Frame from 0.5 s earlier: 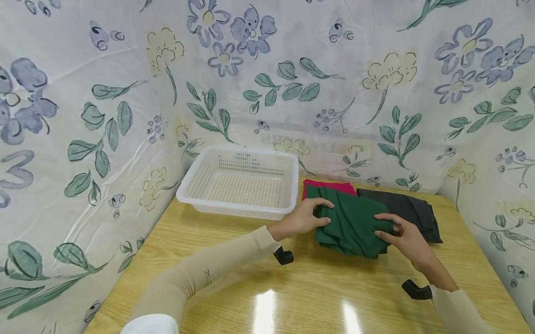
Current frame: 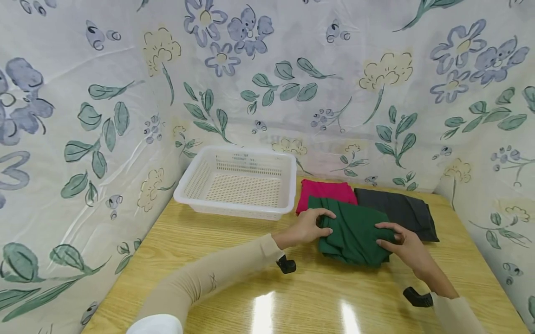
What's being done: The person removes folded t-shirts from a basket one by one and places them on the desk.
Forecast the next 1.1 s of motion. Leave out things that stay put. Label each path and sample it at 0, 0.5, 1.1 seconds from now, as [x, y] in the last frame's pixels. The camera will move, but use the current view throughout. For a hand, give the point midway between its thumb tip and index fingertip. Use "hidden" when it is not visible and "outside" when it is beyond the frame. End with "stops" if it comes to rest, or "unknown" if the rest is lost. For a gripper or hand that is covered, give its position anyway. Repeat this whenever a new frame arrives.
folded green t-shirt: [352, 231] [353, 240] [353, 246]
left hand: [320, 224] [321, 232] [318, 239]
right hand: [361, 231] [362, 237] [361, 244]

